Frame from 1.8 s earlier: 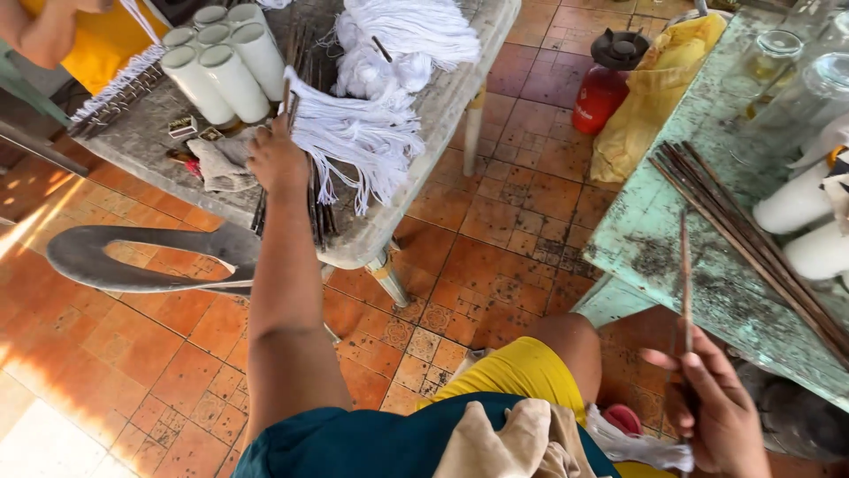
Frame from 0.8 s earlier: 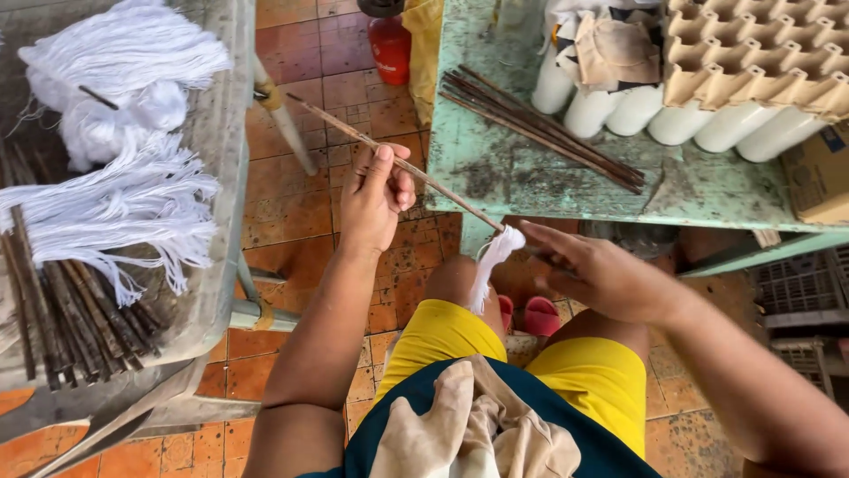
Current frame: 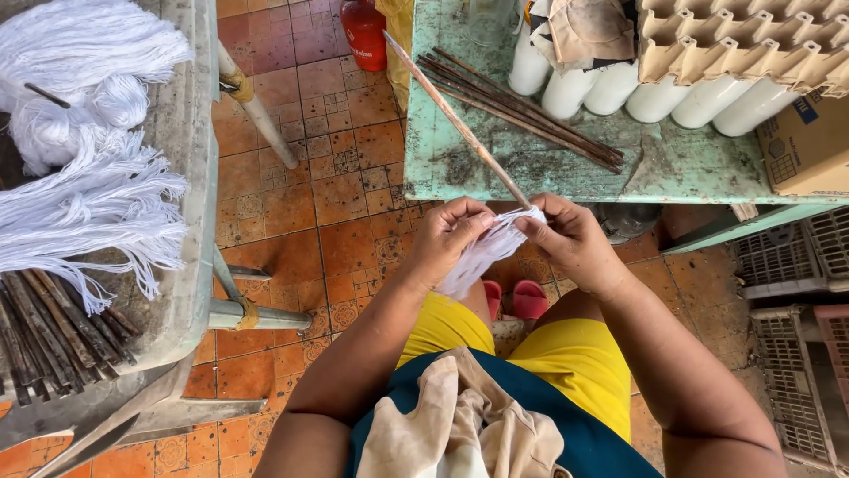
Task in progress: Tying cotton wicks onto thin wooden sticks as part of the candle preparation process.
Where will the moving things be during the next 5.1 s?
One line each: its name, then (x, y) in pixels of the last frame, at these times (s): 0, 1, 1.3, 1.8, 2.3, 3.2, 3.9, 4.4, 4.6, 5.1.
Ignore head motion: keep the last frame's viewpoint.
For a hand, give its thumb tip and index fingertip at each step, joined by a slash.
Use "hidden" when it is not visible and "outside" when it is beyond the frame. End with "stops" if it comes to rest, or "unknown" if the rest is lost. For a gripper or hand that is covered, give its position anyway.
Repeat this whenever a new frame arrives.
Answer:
pointed wooden stick: (511, 187) (526, 174) (526, 176) (527, 178) (517, 197) (595, 264) (604, 229) (493, 227) (497, 243) (527, 243)
large bundle of white wicks: (488, 247) (517, 242) (513, 247) (518, 248) (517, 252) (571, 287) (574, 263) (470, 274) (481, 275) (506, 299)
thin light-brown stick: hidden hidden hidden hidden hidden (515, 120) (459, 141) (450, 77) (449, 101) (412, 88)
small bunch of white wicks: hidden hidden hidden hidden hidden (573, 225) (580, 211) (478, 200) (463, 217) (507, 232)
left hand: (495, 216)/(498, 215) (521, 232)/(516, 222) (510, 224)/(510, 219) (512, 227)/(512, 224) (518, 237)/(509, 232) (485, 122)/(496, 117) (437, 148)/(436, 148) (472, 85)/(481, 103) (472, 97)/(476, 124) (402, 116)/(415, 113)
right hand: (520, 218)/(522, 226) (532, 217)/(535, 228) (531, 218)/(536, 230) (531, 221)/(536, 232) (525, 234)/(530, 244) (597, 264)/(584, 265) (613, 231)/(589, 238) (502, 221)/(481, 233) (513, 232)/(499, 232) (523, 222)/(512, 182)

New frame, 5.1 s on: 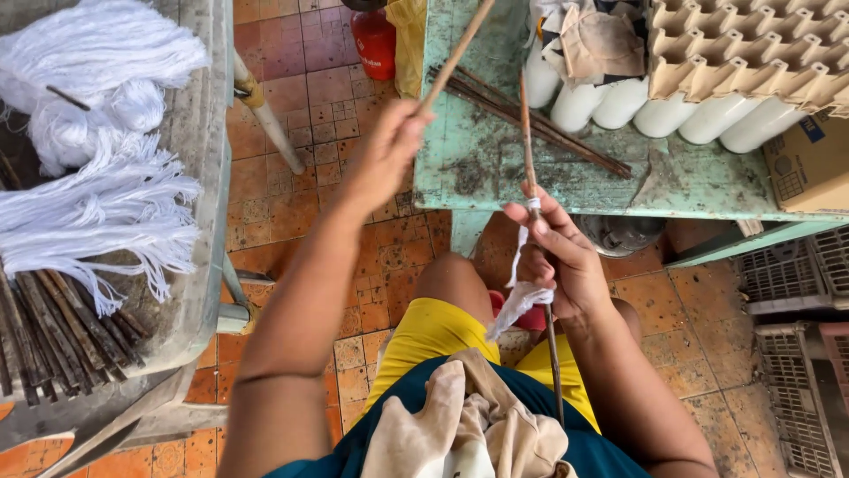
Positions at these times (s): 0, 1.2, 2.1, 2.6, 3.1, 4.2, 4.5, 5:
pointed wooden stick: (541, 250) (660, 255) (654, 234) (608, 233) (588, 244) (528, 227) (522, 229) (478, 230)
large bundle of white wicks: (519, 305) (606, 322) (619, 287) (569, 313) (563, 331) (527, 306) (518, 295) (485, 285)
thin light-brown stick: (431, 96) (490, 165) (517, 145) stops
brown wooden stick: hidden hidden (546, 77) (514, 88) (484, 125) (15, 295) (2, 296) outside
small bunch of white wicks: (521, 239) (644, 243) (686, 189) (610, 213) (594, 240) (21, 208) (21, 206) (31, 221)
left hand: (421, 123)/(433, 119) (468, 159)/(475, 161) (507, 97)/(508, 87) outside/(368, 25) outside/(345, 25) outside (18, 229)/outside (412, 175)/(431, 179)
right hand: (538, 229)/(526, 190) (673, 250)/(651, 207) (667, 228)/(642, 201) (619, 233)/(571, 215) (601, 244)/(552, 230) (538, 239)/(517, 212) (526, 223)/(515, 209) (500, 255)/(487, 205)

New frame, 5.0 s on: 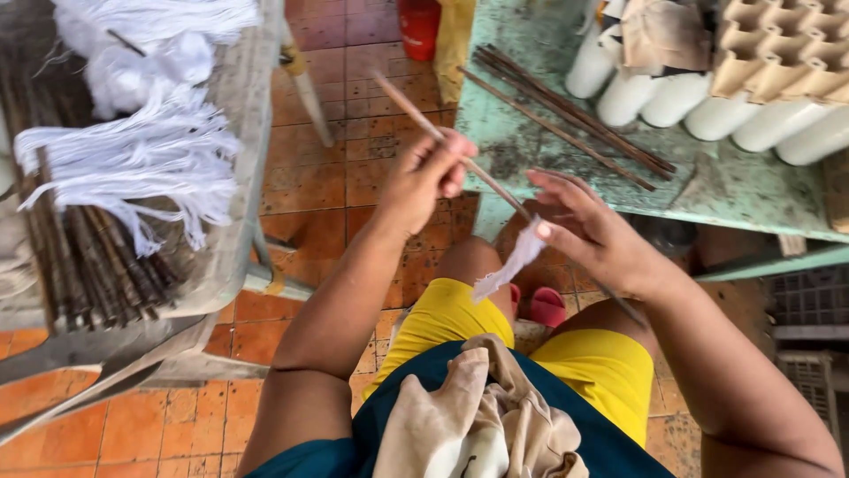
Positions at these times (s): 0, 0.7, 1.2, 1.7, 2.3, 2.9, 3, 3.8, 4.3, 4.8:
pointed wooden stick: (515, 204) (571, 170) (571, 170) (571, 173) (553, 180) (548, 181) (547, 181) (560, 175) (572, 176) (576, 175)
large bundle of white wicks: (515, 260) (526, 251) (553, 232) (546, 241) (543, 248) (534, 253) (540, 250) (540, 247) (545, 235) (545, 245)
small bunch of white wicks: hidden hidden hidden hidden (512, 189) (510, 188) (504, 175) (532, 187) (542, 190) (543, 190)
left hand: (455, 141)/(472, 148) (558, 232)/(553, 204) (545, 209)/(545, 204) (547, 211)/(550, 210) (528, 165)/(534, 177) (534, 184)/(536, 187) (521, 166)/(527, 175) (530, 184)/(537, 188) (554, 222)/(551, 218) (549, 201)/(553, 214)
right hand: (536, 230)/(528, 179) (570, 216)/(561, 217) (568, 222)/(563, 226) (570, 224)/(566, 227) (559, 230)/(558, 236) (557, 231)/(558, 239) (556, 232)/(557, 240) (562, 230)/(559, 231) (570, 223)/(568, 218) (570, 216)/(567, 220)

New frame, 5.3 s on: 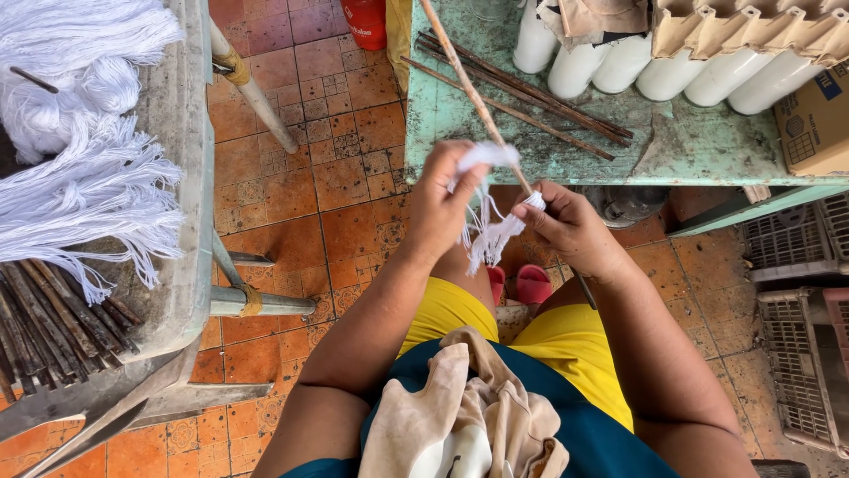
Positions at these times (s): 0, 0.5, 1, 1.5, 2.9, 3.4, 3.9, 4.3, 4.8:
pointed wooden stick: (508, 157) (515, 157) (521, 155) (529, 154) (538, 154) (532, 155) (522, 156) (520, 160) (515, 193)
large bundle of white wicks: (501, 234) (509, 224) (508, 219) (504, 219) (513, 219) (510, 227) (520, 230) (502, 235) (529, 251)
small bunch of white wicks: (474, 166) (485, 185) (488, 176) (490, 173) (496, 176) (487, 177) (521, 181) (517, 190) hidden
left hand: (480, 163)/(485, 163) (507, 200)/(505, 199) (509, 208)/(503, 203) (507, 195)/(504, 190) (505, 190)/(501, 190) (479, 192)/(483, 185) (521, 210)/(517, 192) (502, 191)/(502, 192) (368, 98)/(368, 103)
right hand: (519, 204)/(521, 212) (529, 199)/(525, 197) (523, 200)/(523, 192) (531, 196)/(530, 191) (528, 191)/(524, 193) (526, 192)/(522, 198) (519, 199)/(517, 199) (515, 205)/(518, 204) (535, 221)/(539, 243)

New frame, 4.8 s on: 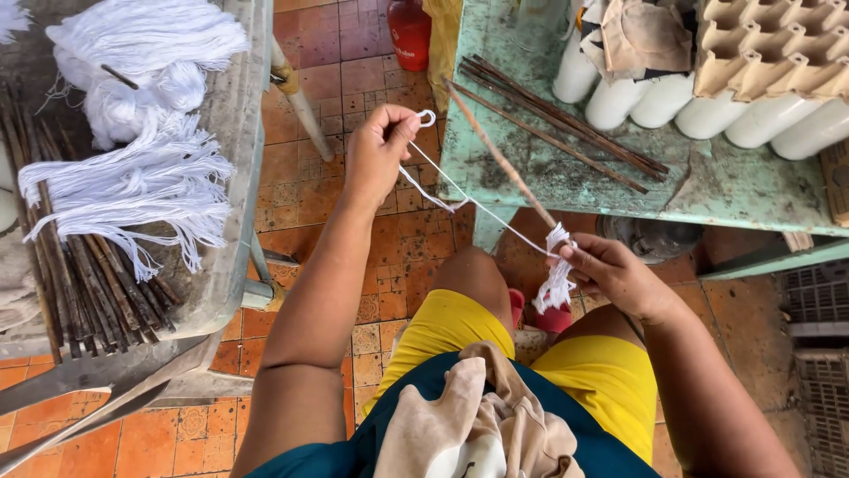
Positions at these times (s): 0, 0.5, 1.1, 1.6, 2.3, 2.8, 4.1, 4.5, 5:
pointed wooden stick: (547, 218) (533, 229) (537, 208) (510, 227) (529, 198) (532, 189) (539, 183) (532, 183) (522, 197)
large bundle of white wicks: (556, 276) (538, 275) (531, 272) (523, 282) (533, 260) (534, 244) (533, 247) (525, 252) (517, 247)
small bunch of white wicks: hidden hidden hidden hidden (495, 211) (503, 199) (512, 201) (513, 201) (478, 180)
left hand: (416, 117)/(415, 121) (414, 106)/(418, 111) (456, 268)/(468, 264) (538, 249)/(548, 217) (530, 236)/(528, 227) (520, 221)/(520, 223) (523, 219)/(524, 222) (522, 213)/(522, 225) (486, 183)/(492, 192)
right hand: (564, 247)/(567, 269) (549, 252)/(557, 272) (554, 234)/(560, 258) (529, 243)/(544, 263) (547, 228)/(541, 224) (547, 229)/(545, 233) (543, 216)/(545, 229) (540, 224)/(543, 233) (534, 231)/(538, 242)

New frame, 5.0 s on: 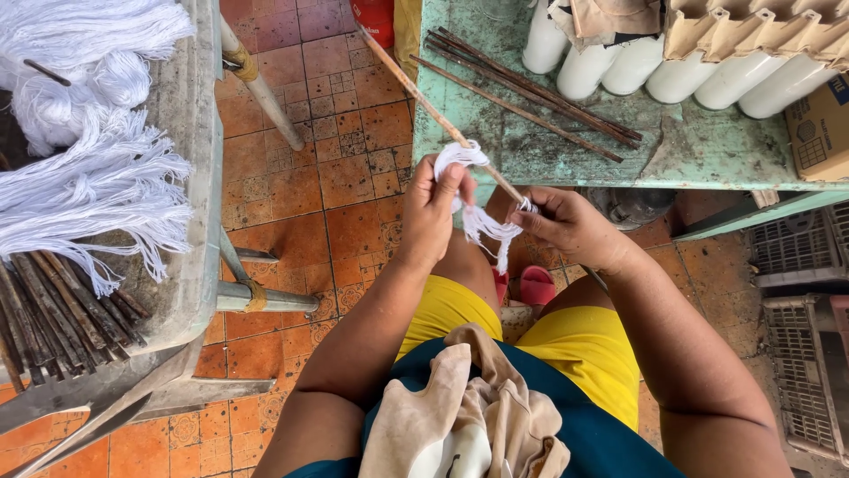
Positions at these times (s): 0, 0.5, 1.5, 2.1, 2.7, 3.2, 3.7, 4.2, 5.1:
pointed wooden stick: (497, 177) (514, 177) (513, 187) (516, 193) (534, 257) (552, 274) (577, 256) (575, 252) (562, 263)
large bundle of white wicks: (496, 228) (501, 236) (511, 245) (515, 248) (533, 286) (557, 320) (569, 316) (567, 323) (555, 347)
thin light-brown stick: (516, 109) (516, 109) (516, 109) (516, 109) (516, 109) (516, 109) (521, 122) (384, 28) (380, 81)
small bunch of white wicks: (451, 162) (450, 195) (487, 200) (459, 179) (474, 212) (520, 240) (552, 224) (539, 222) (519, 235)
left hand: (459, 164)/(466, 174) (432, 237)/(436, 237) (525, 233)/(525, 219) (469, 193)/(472, 177) (445, 162)/(469, 168) (523, 162)/(549, 184) (519, 119)/(505, 121) (368, 11)/outside (359, 49)/(359, 38)
right hand: (512, 211)/(516, 222) (529, 216)/(531, 227) (534, 213)/(531, 222) (534, 227)/(514, 199) (541, 265)/(535, 275) (538, 237)/(524, 233) (579, 231)/(566, 194) (579, 237)/(551, 197) (561, 241)/(520, 216)

